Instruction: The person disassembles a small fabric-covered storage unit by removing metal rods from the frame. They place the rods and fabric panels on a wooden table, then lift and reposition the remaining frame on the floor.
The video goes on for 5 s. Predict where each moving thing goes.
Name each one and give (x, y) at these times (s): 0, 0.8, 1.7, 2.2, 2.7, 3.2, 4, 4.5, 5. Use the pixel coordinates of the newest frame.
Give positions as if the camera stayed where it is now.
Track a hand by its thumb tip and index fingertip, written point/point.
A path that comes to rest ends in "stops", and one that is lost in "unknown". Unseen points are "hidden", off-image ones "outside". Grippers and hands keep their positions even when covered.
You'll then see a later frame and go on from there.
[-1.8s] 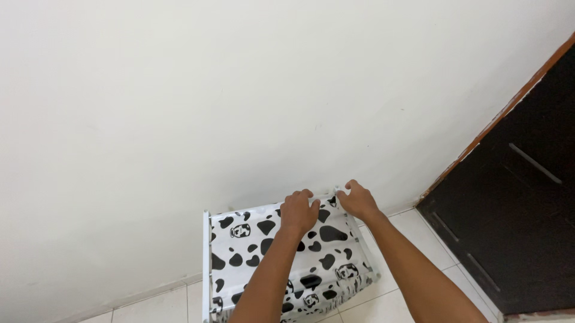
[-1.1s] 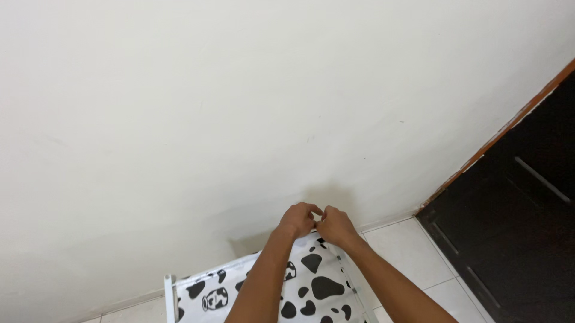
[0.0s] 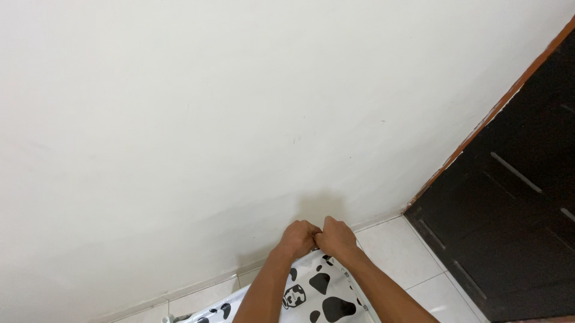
cow-print fabric shelf panel: (292, 298) (287, 301) (267, 287) (280, 273) (291, 243) (292, 275) (241, 305) (248, 291) (257, 254)
white plastic side bracket: (166, 319) (164, 322) (184, 300) (189, 291) (170, 248) (188, 272) (150, 294) (200, 235) (217, 171)
grey metal rod: hidden hidden hidden hidden hidden hidden hidden (260, 278) (275, 244)
left hand: (317, 241)/(321, 236) (313, 236)/(312, 229) (193, 295)/(171, 304) (187, 301)/(187, 313) (185, 287)/(185, 266) (207, 319)/(181, 322) (224, 301)/(236, 295) (238, 310)/(242, 292) (231, 313)/(239, 288)
right hand: (320, 236)/(328, 233) (316, 230)/(327, 229) (318, 215)/(317, 209) (344, 204)/(341, 198) (390, 195)/(385, 188) (368, 244)/(368, 236) outside/(279, 311) outside (322, 262)/(320, 259)

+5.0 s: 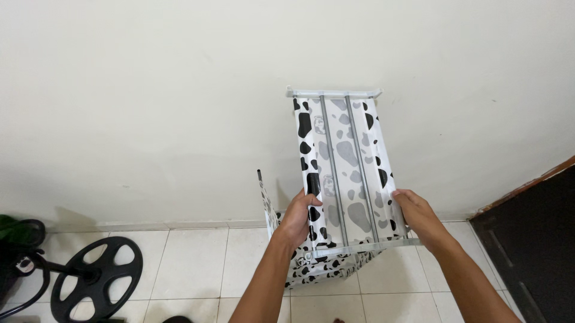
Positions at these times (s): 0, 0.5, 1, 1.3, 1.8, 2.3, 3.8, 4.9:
cow-print fabric shelf panel: (343, 170) (350, 165) (386, 191) (449, 242) outside outside outside outside
white plastic side bracket: (334, 93) (345, 84) (406, 104) (507, 154) outside hidden hidden hidden
grey metal rod: (361, 167) (368, 160) (406, 191) (473, 253) outside outside outside outside
left hand: (319, 200)/(324, 190) (326, 228)/(327, 216) (341, 255)/(332, 226) (375, 296)/(375, 270) outside outside outside outside
right hand: (396, 194)/(390, 197) (404, 193)/(394, 193) (436, 239)/(425, 235) (498, 319)/(483, 307) outside outside unknown

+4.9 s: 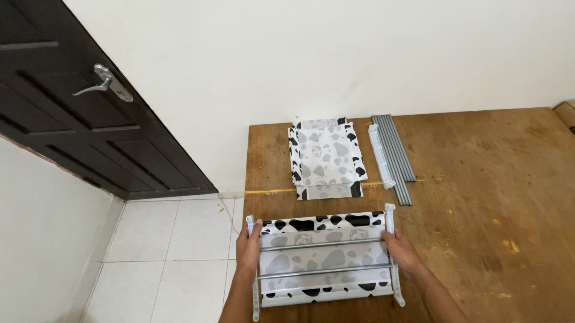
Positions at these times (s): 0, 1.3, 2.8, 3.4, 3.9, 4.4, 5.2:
cow-print fabric shelf panel: (323, 257) (324, 263) (326, 261) (323, 263) (318, 254) (323, 230) (318, 232)
white plastic side bracket: (394, 255) (399, 266) (404, 261) (402, 265) (396, 243) (403, 223) (397, 229)
grey metal rod: (325, 271) (325, 277) (327, 276) (324, 276) (320, 267) (324, 243) (319, 245)
left hand: (260, 222)/(263, 227) (253, 215)/(258, 232) (252, 214)/(255, 233) (251, 211)/(253, 229) (247, 206)/(249, 227) (254, 208)/(259, 224) (247, 212)/(252, 225)
right hand: (384, 232)/(379, 236) (387, 206)/(384, 223) (390, 198)/(387, 216) (388, 199)/(384, 216) (387, 201)/(382, 213) (396, 198)/(394, 213) (388, 199)/(384, 215)

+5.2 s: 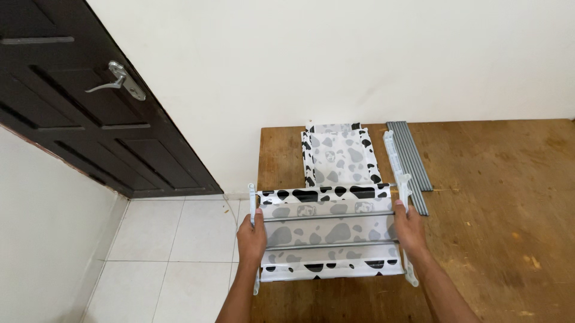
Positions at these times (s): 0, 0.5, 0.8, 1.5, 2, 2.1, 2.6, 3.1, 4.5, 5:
cow-print fabric shelf panel: (329, 231) (329, 232) (327, 235) (324, 218) (325, 212) (327, 214) (327, 211) (328, 211) (324, 191) (320, 187)
white plastic side bracket: (408, 230) (409, 233) (408, 231) (399, 200) (404, 191) (403, 194) (404, 196) (406, 195) (402, 177) (398, 180)
grey metal rod: (330, 245) (330, 247) (329, 248) (324, 229) (328, 220) (329, 221) (329, 220) (331, 220) (327, 199) (323, 197)

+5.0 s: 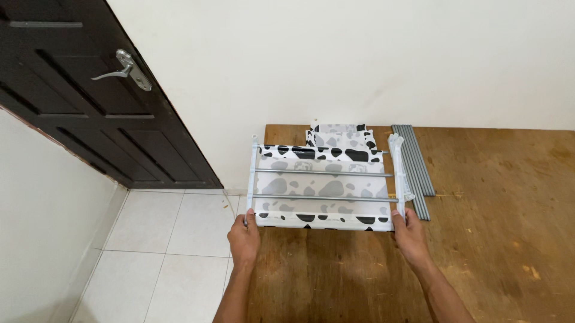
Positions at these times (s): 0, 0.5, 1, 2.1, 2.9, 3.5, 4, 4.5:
cow-print fabric shelf panel: (322, 187) (322, 196) (324, 222) (319, 243) (321, 245) stops
white plastic side bracket: (400, 183) (406, 186) (400, 210) (405, 228) (397, 202) (397, 191) (395, 185) (396, 167)
grey metal rod: (324, 197) (324, 205) (326, 236) (319, 254) (323, 254) (322, 255) stops
left hand: (249, 212)/(254, 225) (249, 216)/(254, 230) (256, 239)/(262, 253) (263, 270)/(259, 269) (269, 274)/(262, 273) (265, 271)/(258, 272) (264, 264)/(258, 269) (262, 256)/(258, 265)
right hand: (394, 211)/(391, 213) (400, 215)/(399, 216) (399, 237)/(398, 240) (408, 257)/(408, 260) (395, 231)/(402, 229) (395, 225)/(405, 221) (394, 221)/(403, 215) (396, 202)/(403, 201)

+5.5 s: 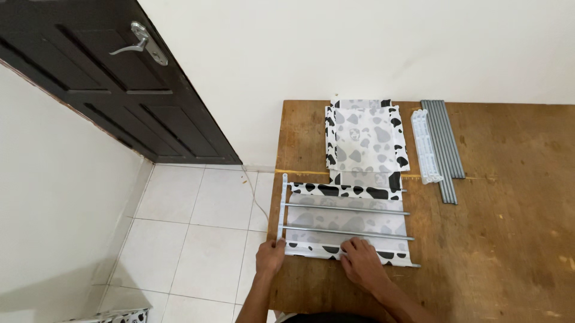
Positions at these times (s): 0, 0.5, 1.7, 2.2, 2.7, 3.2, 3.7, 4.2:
grey metal rod: (349, 232) (356, 233) (360, 231) (364, 233) (364, 231) (364, 229) (365, 229) (357, 218)
left hand: (283, 239)/(281, 248) (287, 235)/(287, 248) (287, 215)/(288, 227) stops
right hand: (343, 255)/(343, 246) (328, 235)/(324, 228) (321, 235)/(320, 228) (320, 234)/(322, 228) (320, 234)/(324, 230) (319, 232)/(323, 229) (322, 230)/(328, 230) (324, 213)/(328, 212)

